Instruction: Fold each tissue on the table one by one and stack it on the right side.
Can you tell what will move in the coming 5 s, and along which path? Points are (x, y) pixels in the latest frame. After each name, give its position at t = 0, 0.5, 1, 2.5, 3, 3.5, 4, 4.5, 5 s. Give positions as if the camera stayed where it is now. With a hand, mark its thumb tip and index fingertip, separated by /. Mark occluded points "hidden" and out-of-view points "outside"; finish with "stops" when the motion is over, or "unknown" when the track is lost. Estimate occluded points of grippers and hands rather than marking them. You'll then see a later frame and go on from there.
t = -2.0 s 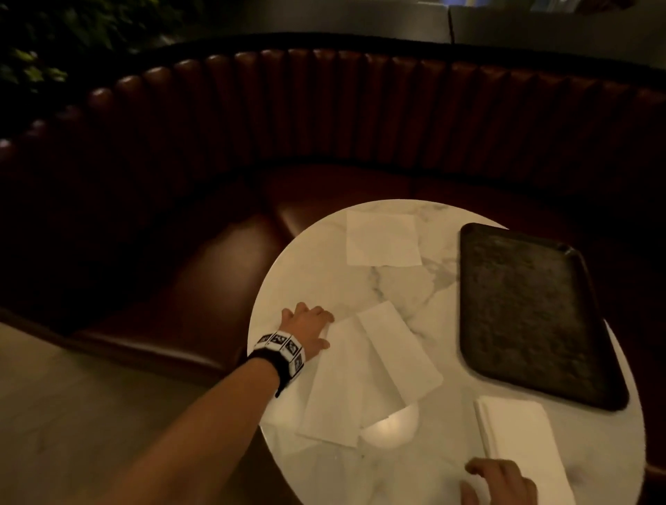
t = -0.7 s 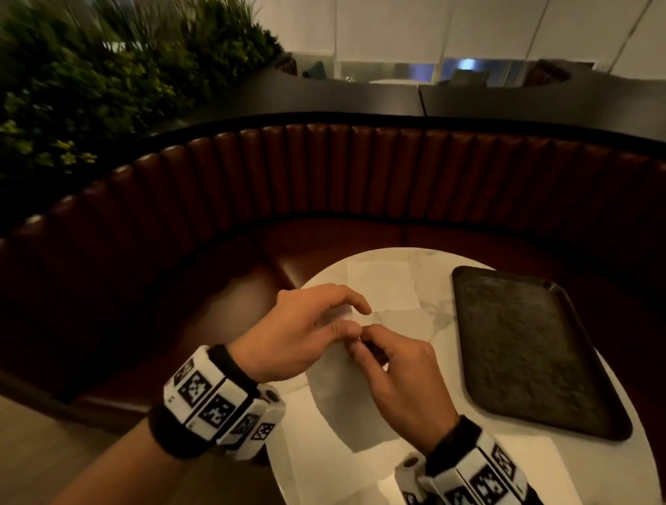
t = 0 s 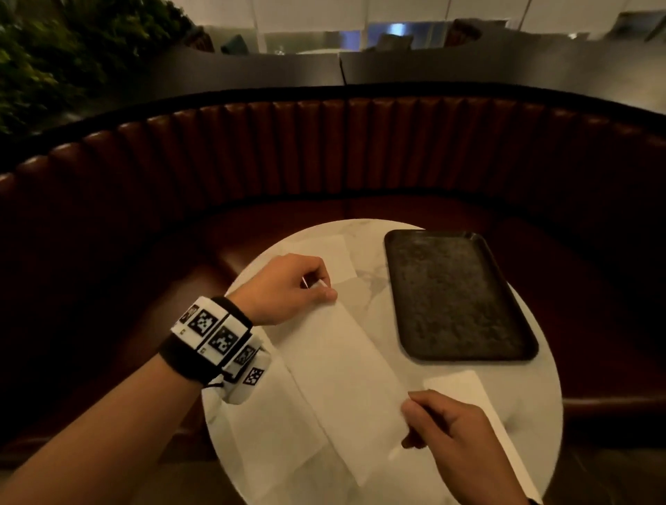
white paper tissue: (343, 385) (475, 433) (487, 451) hidden hidden hidden hidden hidden hidden
white paper tissue: (340, 362) (340, 362) (340, 362) (315, 386) (313, 404) (342, 441) (428, 450) (488, 449) (484, 449)
left hand: (337, 292)/(329, 292) (462, 369)/(464, 374) (475, 379)/(471, 373) (270, 446)/(259, 411) (323, 373)/(336, 349) (308, 359)/(311, 366) (427, 351)/(422, 355) (479, 381)/(474, 379) (479, 386)/(471, 380)
right hand: (402, 408)/(396, 419) (516, 478)/(524, 488) (525, 484)/(536, 483) (348, 385)/(348, 389) (332, 382)/(331, 386) (406, 461)/(422, 448) (483, 491)/(484, 496) (526, 488)/(531, 496) (523, 487)/(529, 497)

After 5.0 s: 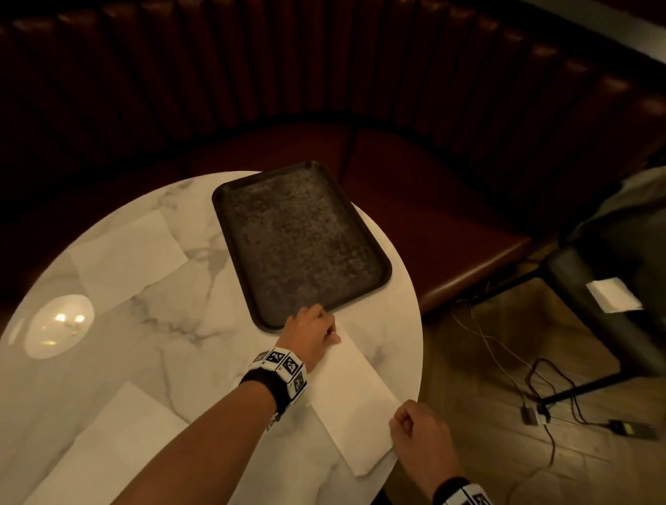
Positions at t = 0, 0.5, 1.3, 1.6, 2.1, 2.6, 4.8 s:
white paper tissue: (109, 448) (109, 448) (109, 448) (122, 483) outside outside hidden
left hand: (339, 335)/(332, 331) (322, 329)/(312, 326) (80, 487)/(79, 449) (73, 456)/(59, 433) (64, 478)/(29, 490) outside unknown
right hand: (391, 418)/(396, 428) (389, 411)/(396, 405) outside/(202, 490) outside outside outside unknown

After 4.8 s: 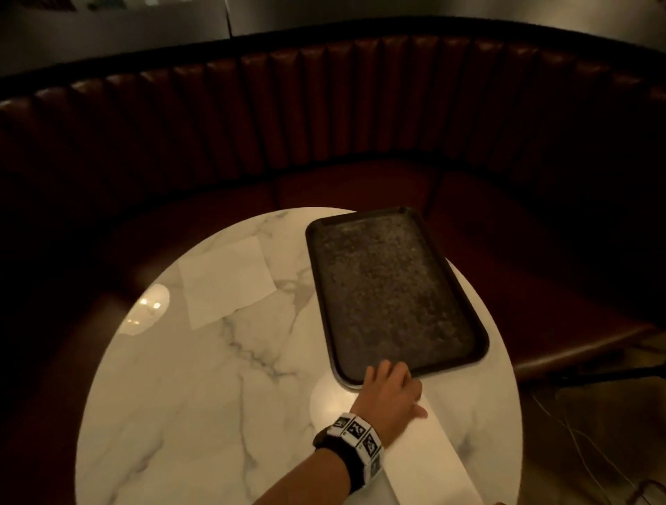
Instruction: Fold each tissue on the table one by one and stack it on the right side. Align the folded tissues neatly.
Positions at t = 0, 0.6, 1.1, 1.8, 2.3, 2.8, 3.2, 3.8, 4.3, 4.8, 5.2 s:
white paper tissue: (227, 279) hidden hidden outside hidden outside outside (434, 493) (429, 476) hidden hidden
stack of folded white tissues: (430, 461) (430, 461) (430, 461) (430, 461) (430, 461) (430, 461) (430, 461) (430, 461) (430, 461) (390, 495) outside

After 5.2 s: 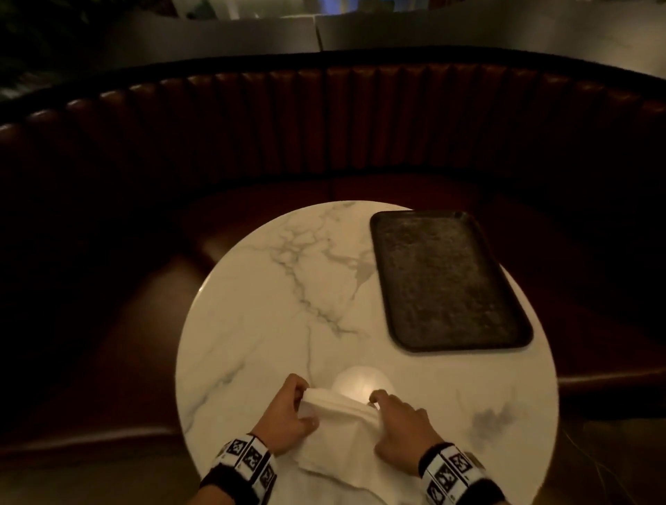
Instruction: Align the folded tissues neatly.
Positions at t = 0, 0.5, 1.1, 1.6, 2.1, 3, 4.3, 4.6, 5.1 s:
stack of folded white tissues: (349, 437) (300, 420) (332, 426) (340, 412) (338, 406) (338, 386) (338, 382) (337, 381) (323, 386)
left hand: (315, 425)/(310, 397) (291, 436)/(279, 389) (302, 439)/(294, 410) (294, 432)/(292, 393) (297, 422)/(294, 397) (353, 416)/(344, 372) (333, 378)/(330, 387) (324, 379)/(330, 392) (295, 362)/(305, 359)
right hand: (382, 442)/(370, 406) (352, 433)/(336, 394) (376, 448)/(379, 406) (394, 436)/(385, 394) (388, 414)/(387, 388) (357, 378)/(341, 346) (355, 386)/(376, 358) (350, 391)/(362, 379) (353, 424)/(346, 370)

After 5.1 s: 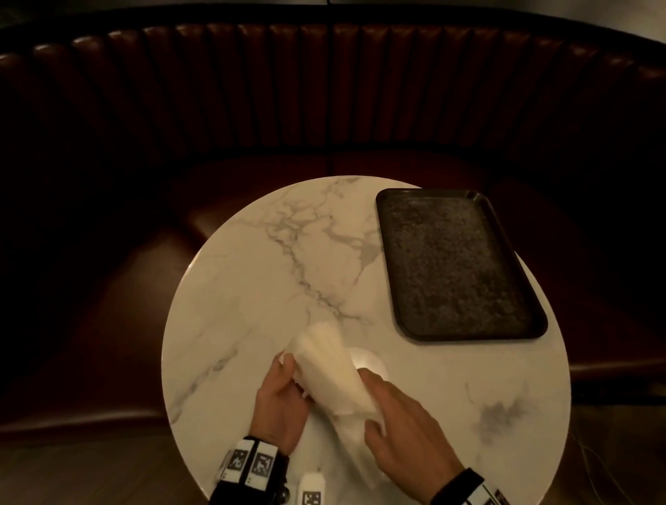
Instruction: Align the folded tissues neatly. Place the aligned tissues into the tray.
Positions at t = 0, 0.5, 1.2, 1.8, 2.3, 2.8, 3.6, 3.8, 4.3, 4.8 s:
stack of folded white tissues: (335, 385) (334, 397) (360, 404) (366, 392) (368, 380) (366, 384) (506, 324) (543, 303) (483, 297) (476, 276)
left hand: (298, 353)/(308, 348) (325, 428)/(316, 361) (322, 417)/(313, 370) (321, 397)/(319, 371) (330, 381)/(323, 359) (326, 404)/(327, 364) (502, 376)/(471, 265) (559, 332)/(546, 250) (511, 313)/(455, 299) (463, 284)/(447, 252)
right hand: (363, 423)/(357, 363) (370, 417)/(360, 380) (392, 430)/(409, 396) (402, 409)/(410, 390) (406, 409)/(408, 384) (401, 407)/(417, 382) (510, 306)/(493, 290) (539, 271)/(518, 260) (504, 264)/(477, 277) (493, 282)/(497, 241)

